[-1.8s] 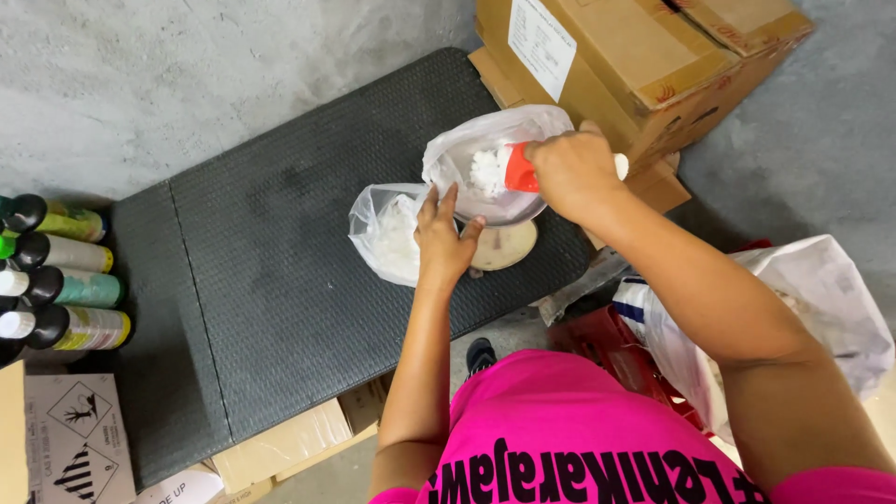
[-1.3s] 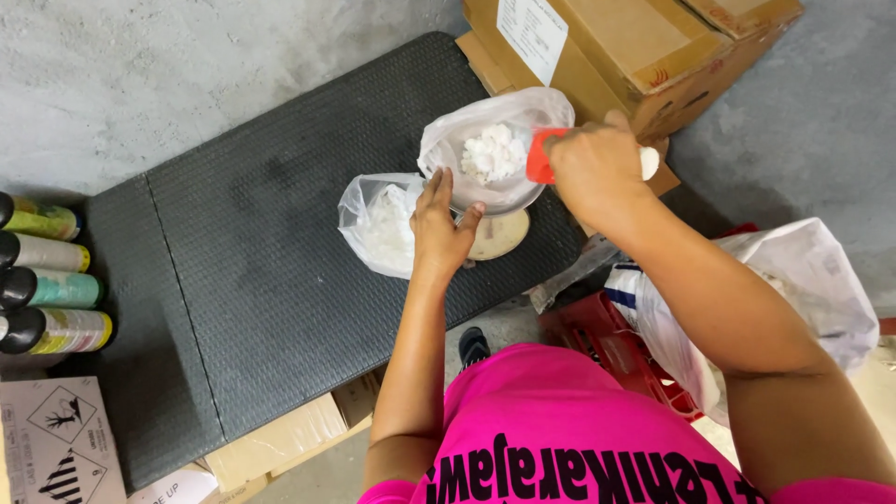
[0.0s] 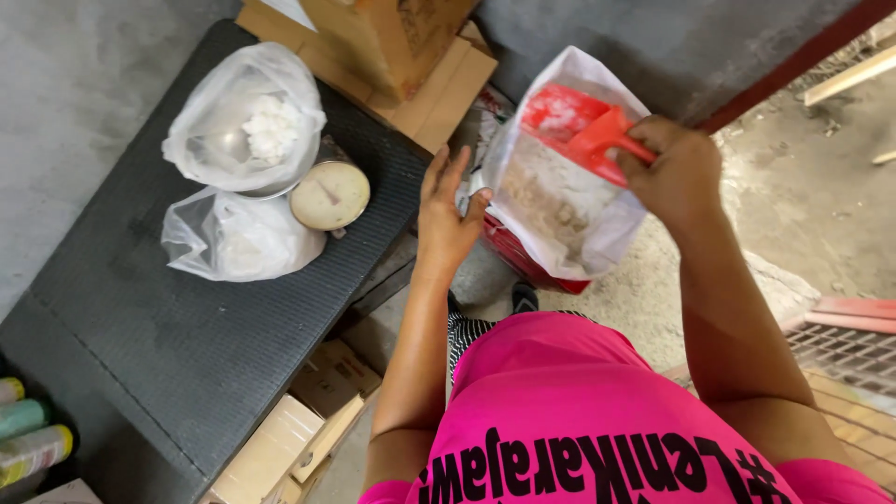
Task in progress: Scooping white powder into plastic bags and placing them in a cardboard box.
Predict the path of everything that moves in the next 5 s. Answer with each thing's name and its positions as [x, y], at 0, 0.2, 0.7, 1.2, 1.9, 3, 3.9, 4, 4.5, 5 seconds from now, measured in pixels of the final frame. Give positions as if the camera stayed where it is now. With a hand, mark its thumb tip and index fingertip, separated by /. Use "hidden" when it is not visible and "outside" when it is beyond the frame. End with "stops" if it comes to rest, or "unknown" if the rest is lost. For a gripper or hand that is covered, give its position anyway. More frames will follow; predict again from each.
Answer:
red plastic scoop: [588, 133] [591, 135] [576, 160] [541, 172] [539, 178] [548, 175] [440, 164] [399, 165] [249, 141] [196, 151]
left hand: [487, 193]/[464, 150] [517, 212]/[503, 167] [523, 226]/[504, 184] [524, 225]/[504, 181] [525, 225]/[507, 182] [521, 220]/[503, 184] [374, 188]/[327, 158] [341, 195]/[291, 167] [253, 214]/[206, 198] [236, 214]/[205, 197]
right hand: [615, 149]/[631, 140] [619, 159]/[635, 148] [593, 168]/[590, 169] [564, 186]/[564, 174] [557, 195]/[562, 180] [567, 193]/[571, 182] [469, 175]/[481, 158] [431, 175]/[441, 158] [279, 150]/[275, 132] [215, 158]/[217, 157]

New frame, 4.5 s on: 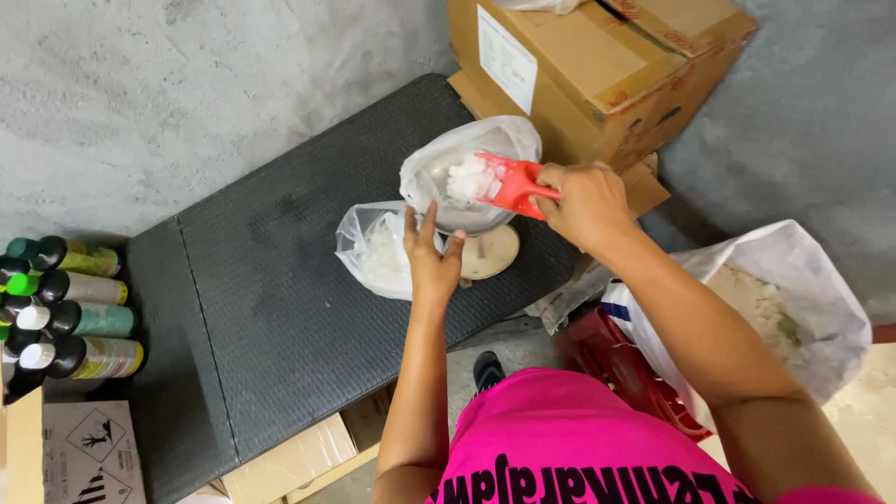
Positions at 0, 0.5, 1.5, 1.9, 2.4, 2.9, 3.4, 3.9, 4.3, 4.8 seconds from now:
red plastic scoop: [515, 183] [461, 169] [606, 223] [714, 261] [842, 312] [754, 299] [754, 306] [817, 312] [849, 331] [832, 338]
left hand: [462, 234]/[433, 204] [446, 226]/[426, 200] [552, 263]/[530, 224] [642, 306]/[625, 264] [691, 334]/[690, 293] [696, 348]/[693, 307] [690, 344]/[686, 304] [690, 349]/[685, 307] [684, 350]/[681, 309] [681, 347]/[680, 308]
right hand: [536, 201]/[541, 186] [474, 182]/[473, 180] [635, 243]/[646, 245] [743, 286]/[756, 293] [858, 348]/[873, 359] [760, 320]/[765, 316] [762, 333]/[764, 324] [780, 332]/[778, 331] [773, 324]/[772, 330] [759, 337]/[757, 337]

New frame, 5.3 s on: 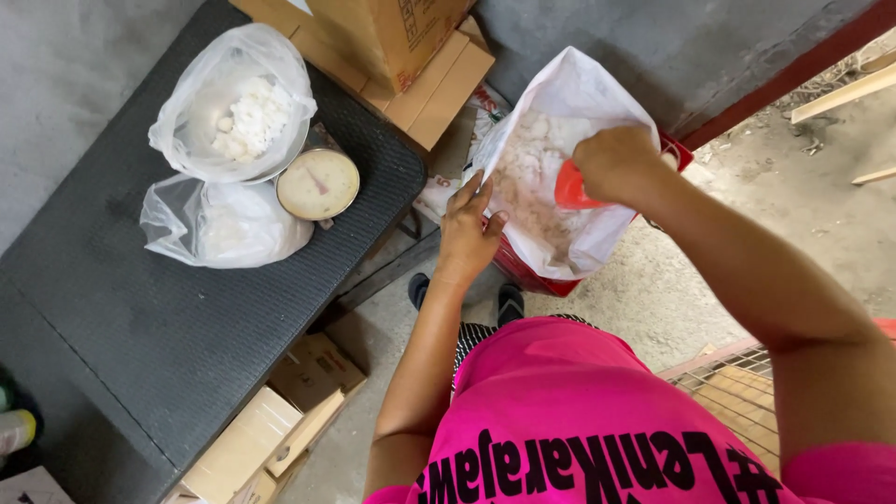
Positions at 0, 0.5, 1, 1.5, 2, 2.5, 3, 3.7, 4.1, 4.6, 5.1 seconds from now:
red plastic scoop: [574, 183] [542, 187] [558, 183] [523, 160] [417, 143] [277, 136] [215, 123] [304, 123] [475, 121] [593, 151] [564, 164]
left hand: [503, 218]/[490, 180] [502, 217]/[490, 181] [501, 214]/[491, 175] [445, 173]/[417, 133] [356, 172]/[315, 138] [243, 187]/[198, 162] [235, 196]/[187, 173] [257, 180]/[211, 151] [436, 187]/[411, 148] [508, 205]/[492, 167] [513, 208]/[497, 162]
right hand: [598, 175]/[595, 170] [553, 203]/[561, 187] [579, 200]/[593, 189] [553, 181]/[568, 171] [448, 161]/[462, 149] [305, 147]/[319, 126] [240, 121]/[240, 121] [335, 136]/[349, 126] [503, 137]/[516, 138] [617, 171]/[634, 166] [585, 172]/[583, 169]

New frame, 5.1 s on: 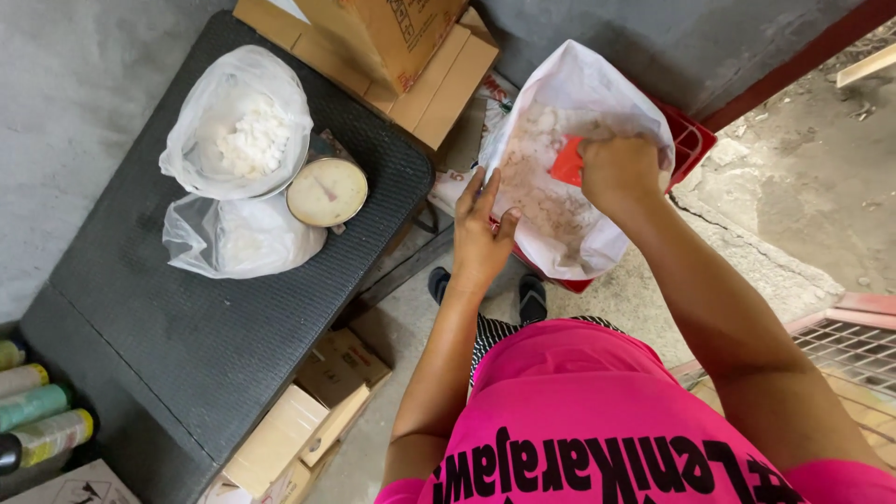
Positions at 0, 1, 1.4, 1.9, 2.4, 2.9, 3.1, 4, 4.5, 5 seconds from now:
red plastic scoop: [570, 161] [541, 181] [567, 166] [541, 161] [415, 157] [232, 142] [217, 147] [272, 144] [445, 128] [538, 133]
left hand: [515, 214]/[496, 169] [514, 214]/[495, 172] [514, 209]/[496, 166] [458, 178]/[423, 140] [353, 189]/[310, 156] [228, 222]/[200, 194] [211, 231]/[179, 206] [227, 221]/[182, 199] [420, 218]/[395, 183] [471, 221]/[451, 188]
right hand: [592, 168]/[590, 165] [560, 195]/[568, 176] [587, 182]/[603, 169] [567, 180]/[583, 166] [444, 170]/[463, 154] [261, 149]/[255, 133] [239, 152]/[240, 148] [312, 153]/[328, 143] [483, 145]/[498, 148] [572, 151]/[588, 159]

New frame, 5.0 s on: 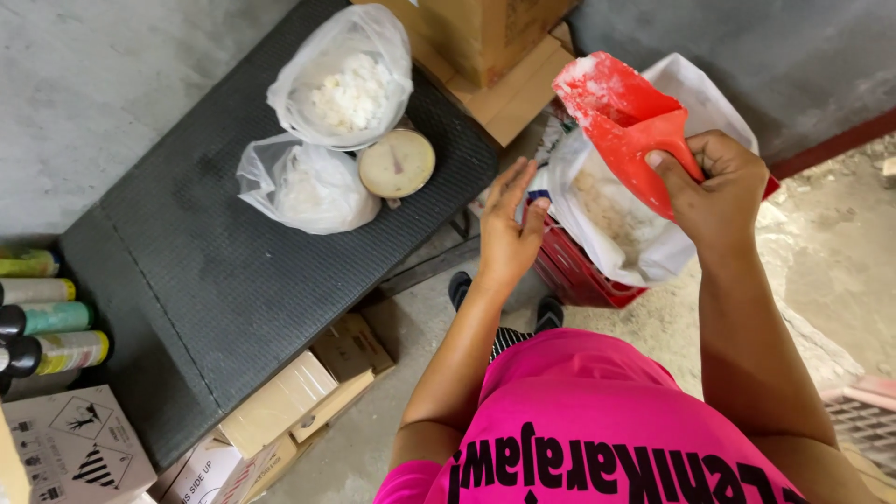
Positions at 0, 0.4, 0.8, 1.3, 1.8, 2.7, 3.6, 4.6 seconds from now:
red plastic scoop: [630, 129] [670, 155] [654, 189] [618, 223] [618, 223] hidden hidden hidden
small clear plastic bag of white powder: [343, 81] [343, 81] [343, 81] [343, 81] [343, 81] [264, 80] [344, 90] [406, 53]
left hand: [543, 199]/[533, 163] [554, 206]/[543, 173] [562, 213]/[552, 178] [462, 205]/[441, 175] [302, 165]/[277, 145] [219, 78]/[182, 38] [338, 78]/[339, 80] [319, 15]/outside
right hand: [657, 153]/[670, 164] [694, 183]/[711, 193] [672, 208]/[688, 201] [598, 177]/[598, 160] [392, 117]/[402, 93] [260, 88]/[235, 57] [288, 17]/outside [353, 88]/[350, 86]

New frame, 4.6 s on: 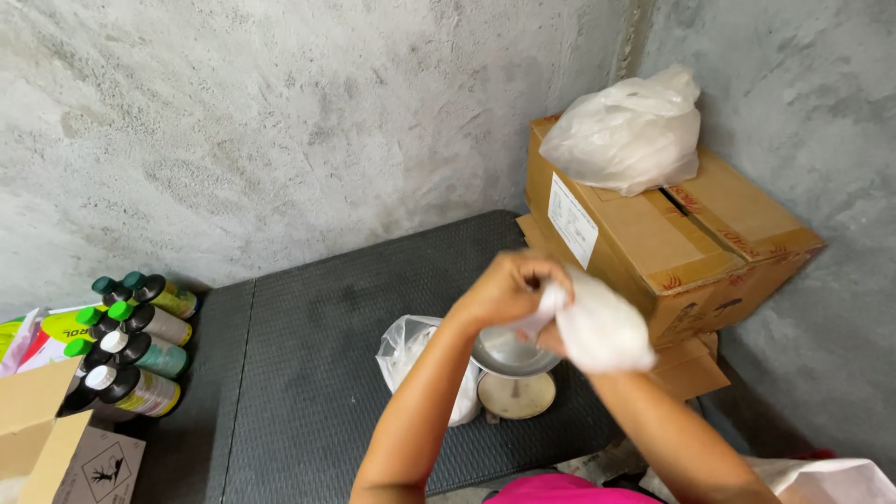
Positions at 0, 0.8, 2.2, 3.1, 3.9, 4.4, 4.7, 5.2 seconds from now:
small clear plastic bag of white powder: [595, 325] [507, 303] [498, 316] [516, 312] outside outside outside outside
left hand: [557, 296]/[566, 291] [490, 297]/[500, 281] [491, 299]/[492, 302] [506, 318]/[500, 309] outside outside outside outside
right hand: [526, 315]/[522, 310] [517, 314]/[522, 303] [501, 309]/[504, 300] [509, 298]/[513, 287] outside outside outside outside

